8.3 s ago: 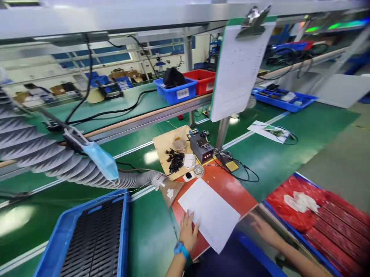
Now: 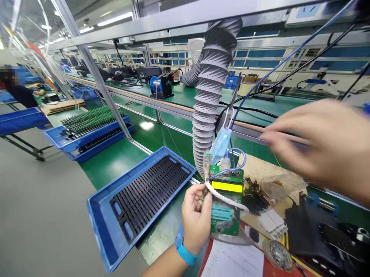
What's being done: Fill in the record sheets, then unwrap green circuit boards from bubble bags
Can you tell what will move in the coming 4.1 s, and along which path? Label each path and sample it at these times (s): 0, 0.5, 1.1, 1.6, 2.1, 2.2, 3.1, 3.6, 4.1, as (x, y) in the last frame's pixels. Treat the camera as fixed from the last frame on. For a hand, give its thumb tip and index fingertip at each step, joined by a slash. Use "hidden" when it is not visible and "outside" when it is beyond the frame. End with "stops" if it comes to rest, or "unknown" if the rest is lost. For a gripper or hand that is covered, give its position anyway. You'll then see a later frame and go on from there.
printed record sheet: (234, 262) (234, 262) (234, 262) outside outside outside outside stops
green tester board with lit display: (224, 200) outside outside outside stops
banded stack of white cards: (272, 222) (272, 222) (272, 222) (270, 219) (262, 217) (264, 216) outside outside outside
left hand: (208, 195)/(204, 187) outside outside/(273, 262) outside outside outside outside outside outside

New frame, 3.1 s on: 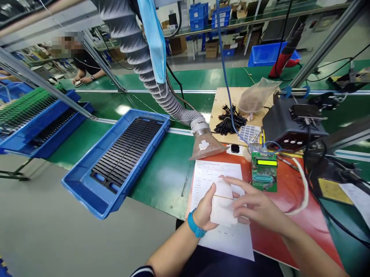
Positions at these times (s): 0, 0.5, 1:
banded stack of white cards: (223, 205) (221, 227) (230, 263)
left hand: (214, 182)/(228, 179) (214, 215)/(223, 207) (231, 257)/(238, 238)
right hand: (234, 212)/(231, 210) (232, 258)/(225, 245) (254, 276)/(248, 272)

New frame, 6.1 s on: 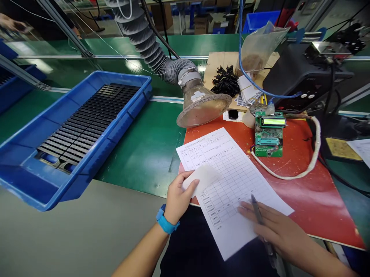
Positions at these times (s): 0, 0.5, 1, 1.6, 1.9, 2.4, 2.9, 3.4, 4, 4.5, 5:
small white card: (202, 179) (207, 183) (220, 188) (234, 182) (229, 184) stops
black ballpoint pen: (262, 227) hidden hidden (268, 164) (258, 173) (255, 176) (255, 175) (263, 177) (258, 177) (259, 175) (263, 173)
left hand: (196, 179)/(195, 174) (201, 183)/(203, 177) (221, 186)/(220, 178) (240, 217)/(238, 200) (238, 216)/(238, 200) (237, 211)/(238, 199) (237, 211)/(238, 199) (236, 213)/(237, 201) (237, 210)/(236, 197) stops

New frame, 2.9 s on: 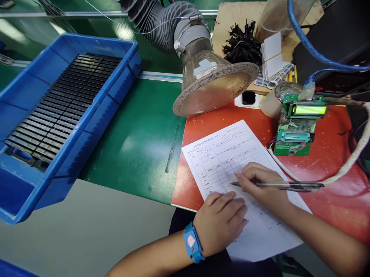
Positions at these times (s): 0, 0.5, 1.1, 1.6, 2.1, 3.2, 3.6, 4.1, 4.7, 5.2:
small white card: (236, 188) (239, 186) (236, 188) (235, 186) (236, 187) (238, 186) (238, 185) (239, 186) (242, 184) (242, 183)
black ballpoint pen: (277, 185) (291, 190) (282, 188) (284, 186) (291, 183) (290, 181) (293, 181) (296, 183) (304, 185) (302, 184)
right hand: (238, 175)/(248, 188) (248, 177)/(251, 185) (242, 176)/(249, 188) (244, 173)/(251, 187) (250, 170)/(260, 186) (251, 170)/(259, 184) (254, 168)/(262, 183) (259, 166)/(268, 182) (261, 174)/(270, 188) (260, 174)/(271, 188)

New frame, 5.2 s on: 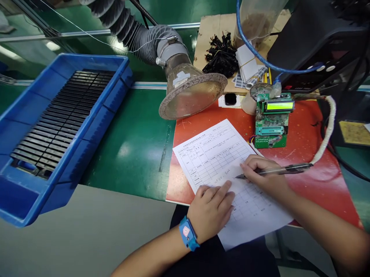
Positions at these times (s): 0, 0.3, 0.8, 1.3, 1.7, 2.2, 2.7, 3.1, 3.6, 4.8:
black ballpoint pen: (275, 171) (277, 171) (276, 168) (281, 169) (276, 182) (265, 181) (267, 181) (268, 180) (269, 179) (283, 179)
left hand: (232, 208)/(234, 194) (232, 208)/(235, 193) (231, 207)/(235, 193) (231, 207)/(236, 193) (231, 207)/(233, 192) (229, 206)/(233, 193) (229, 206)/(233, 193) (230, 207)/(232, 193) (230, 206)/(233, 193) (240, 210)/(239, 189)
right hand: (241, 166)/(251, 177) (243, 164)/(254, 176) (244, 162)/(256, 175) (248, 159)/(260, 174) (242, 178)/(248, 185) (234, 177)/(244, 186) (236, 176)/(247, 186) (237, 173)/(249, 183) (238, 172)/(251, 182) (246, 173)/(256, 183)

